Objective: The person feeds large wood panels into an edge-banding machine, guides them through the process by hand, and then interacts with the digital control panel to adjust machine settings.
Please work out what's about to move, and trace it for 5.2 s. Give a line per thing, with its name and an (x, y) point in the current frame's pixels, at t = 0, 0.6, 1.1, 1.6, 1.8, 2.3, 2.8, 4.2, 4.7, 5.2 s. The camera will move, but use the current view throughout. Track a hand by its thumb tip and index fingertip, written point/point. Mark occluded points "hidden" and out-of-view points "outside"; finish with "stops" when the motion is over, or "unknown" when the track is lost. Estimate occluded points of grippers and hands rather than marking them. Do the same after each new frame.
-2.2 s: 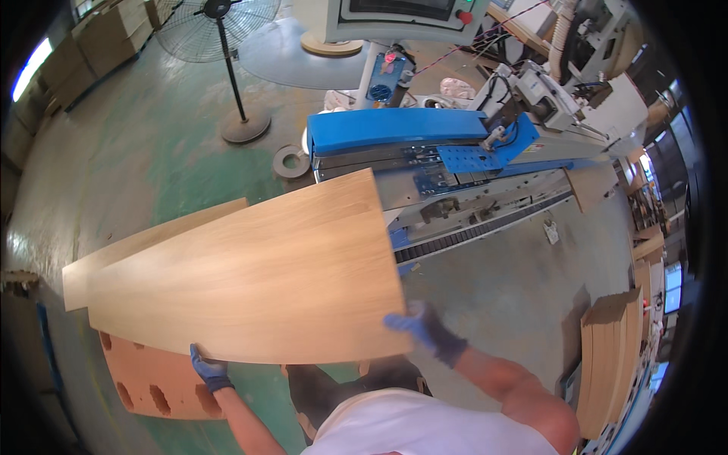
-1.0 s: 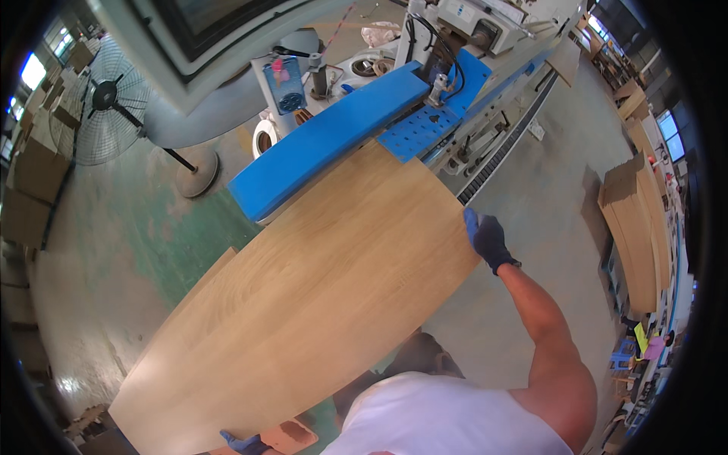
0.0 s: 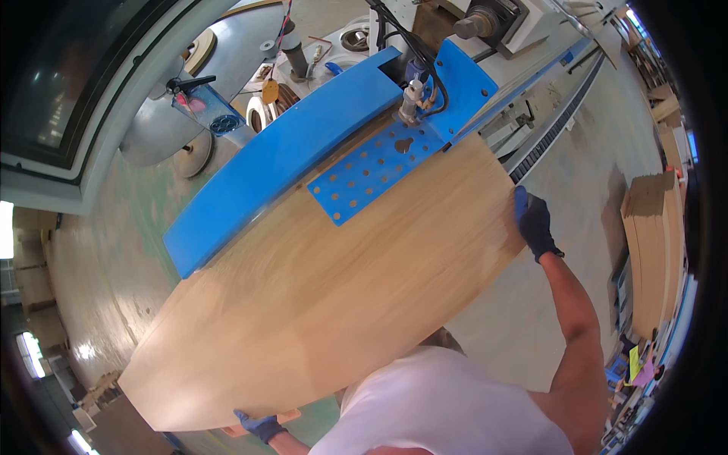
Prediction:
large light wood panel: (336, 290) (360, 352) (316, 399) (318, 360) (398, 322) (463, 298) (523, 261) (513, 176) (611, 83) (611, 83)
large light wood panel: (153, 361) (153, 361) (153, 361) (153, 361) (153, 361) (153, 361) (153, 361) (153, 361) (153, 361) (188, 316)
left hand: (234, 410)/(240, 398) (288, 383)/(298, 360) (377, 333)/(411, 328) (217, 395)/(206, 393) (204, 368)/(208, 357) (241, 358)/(247, 341) (293, 355)/(306, 335) (519, 225)/(527, 226) (287, 350)/(292, 353) (231, 310)/(245, 312)
right hand: (520, 188)/(520, 204) (572, 142)/(573, 149) (464, 266)/(463, 255) (507, 216)/(485, 214) (529, 199)/(513, 208) (516, 203)/(498, 211) (477, 229)/(466, 234) (558, 163)/(551, 173) (476, 237)/(484, 235) (256, 277)/(269, 263)

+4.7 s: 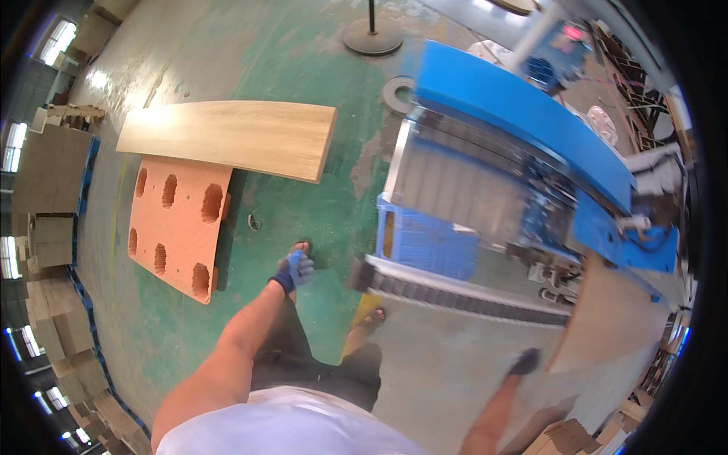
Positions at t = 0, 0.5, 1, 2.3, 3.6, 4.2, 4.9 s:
large light wood panel: (222, 134) (263, 127) (261, 135) (263, 194) (422, 235) (509, 275) (649, 352)
left hand: (300, 247)/(300, 255) (279, 163)/(283, 177) (276, 184)/(282, 183) (204, 210)/(217, 208) (163, 217)/(177, 215) (204, 243)/(219, 234) (365, 306)/(397, 299)
right hand: (513, 338)/(515, 343) (338, 167)/(359, 171) (332, 197)/(339, 198) (493, 368)/(478, 374) (550, 342)/(531, 354) (587, 345)/(570, 358) (593, 361)/(586, 358)

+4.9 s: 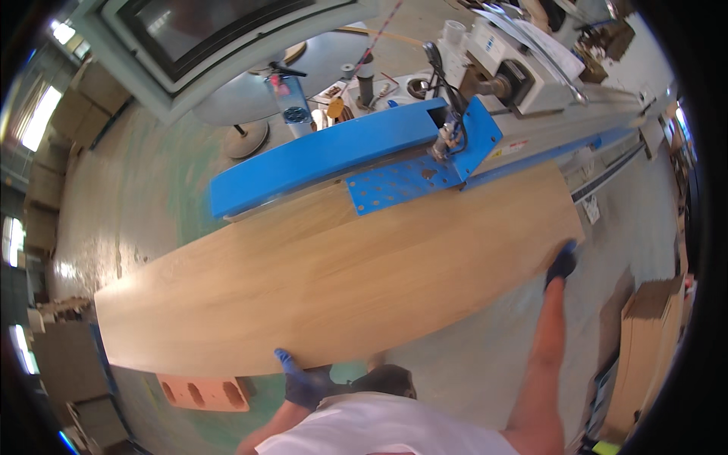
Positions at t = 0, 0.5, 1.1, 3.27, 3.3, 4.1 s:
large light wood panel: (347, 279) (330, 281) (330, 284) (495, 219) (509, 212) hidden
left hand: (277, 348)/(305, 333) (327, 349)/(349, 345) (176, 361)/(181, 349) (478, 307)/(481, 312) (475, 311)/(477, 316) (239, 298)/(247, 306)
right hand: (570, 241)/(563, 245) (461, 300)/(456, 293) (541, 253)/(530, 254) (550, 242)/(539, 253) (554, 240)/(544, 251) (317, 311)/(327, 307)

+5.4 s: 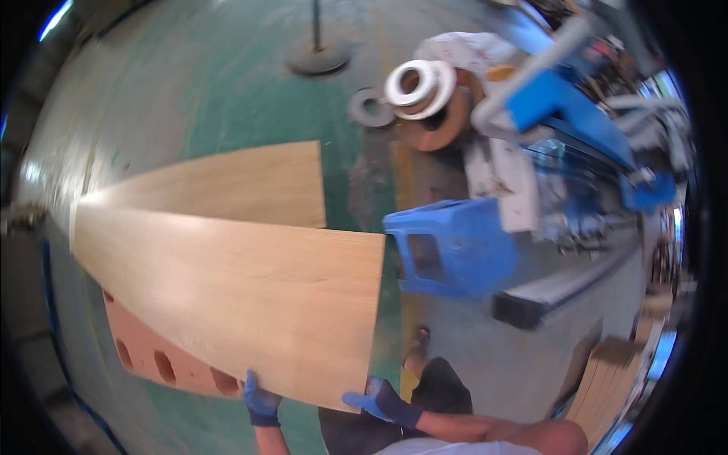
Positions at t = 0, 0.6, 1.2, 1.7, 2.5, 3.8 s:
large light wood panel: (227, 290) (436, 319) (508, 295) (558, 264) (618, 239) (563, 248)
left hand: (251, 374)/(257, 357) (188, 326)/(198, 316) (173, 344)/(179, 339) (146, 355)/(160, 343) (224, 385)/(232, 364) (544, 329)/(546, 328)
right hand: (347, 395)/(345, 379) (584, 341)/(578, 344) (597, 305)/(588, 310) (594, 280)/(585, 289) (615, 271)/(606, 285) (581, 296)/(566, 296)

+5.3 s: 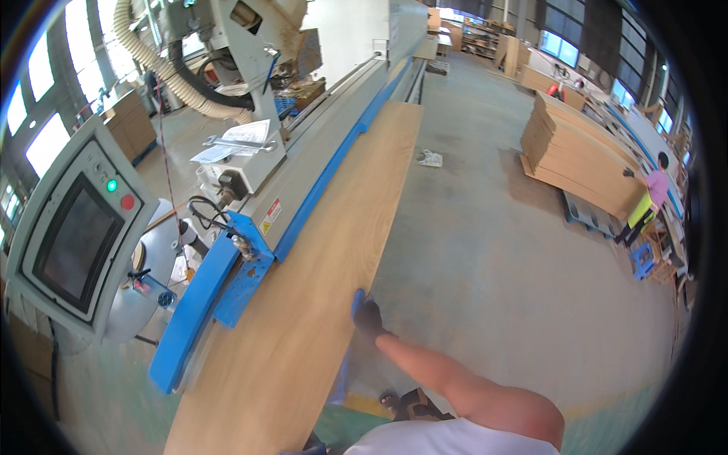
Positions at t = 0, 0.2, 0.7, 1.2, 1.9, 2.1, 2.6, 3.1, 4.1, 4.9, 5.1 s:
large light wood panel: (318, 267) (324, 269) (273, 331) (283, 303) (298, 155) stops
large light wood panel: hidden hidden outside outside outside outside outside outside outside (206, 435) (226, 423)
left hand: (297, 426)/(290, 417) (325, 413)/(310, 403) (296, 430)/(312, 419) (339, 367)/(355, 358) (292, 435)/(299, 438) (254, 454)/(264, 454) outside outside outside outside outside
right hand: (357, 292)/(363, 298) (349, 321)/(354, 326) (371, 274)/(372, 286) (381, 272)/(384, 274) (426, 260)/(426, 255) (372, 383)/(372, 374) (259, 426)/(261, 413) outside (315, 395)/(322, 389) (329, 336)/(339, 338) (337, 324)/(346, 327)

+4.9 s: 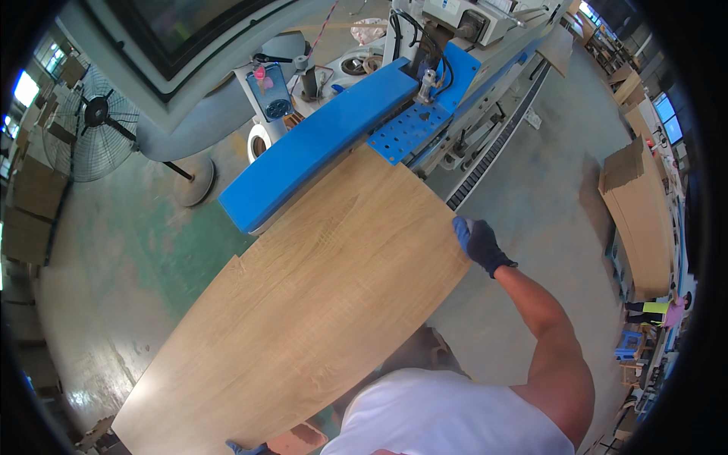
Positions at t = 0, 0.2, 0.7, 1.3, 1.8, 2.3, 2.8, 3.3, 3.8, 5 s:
large light wood panel: (301, 307) (317, 295) (361, 256) (439, 183) (564, 117) (518, 225) (504, 178) (554, 157) (535, 143) (464, 166)
left hand: (242, 423)/(239, 425) (246, 435)/(237, 440) (250, 432)/(252, 422) (298, 398)/(297, 383) (367, 337)/(376, 315) (389, 321)/(407, 308) (257, 354)/(262, 342) (293, 301)/(302, 289) (324, 313)/(333, 295) (429, 293)/(432, 289)
right hand: (460, 220)/(462, 227) (468, 212)/(469, 219) (490, 184)/(490, 193) (513, 144)/(513, 151) (530, 131)/(533, 136) (472, 227)/(469, 225) (504, 173)/(499, 180) (508, 173)/(503, 182) (462, 220)/(466, 227) (531, 162)/(529, 165)

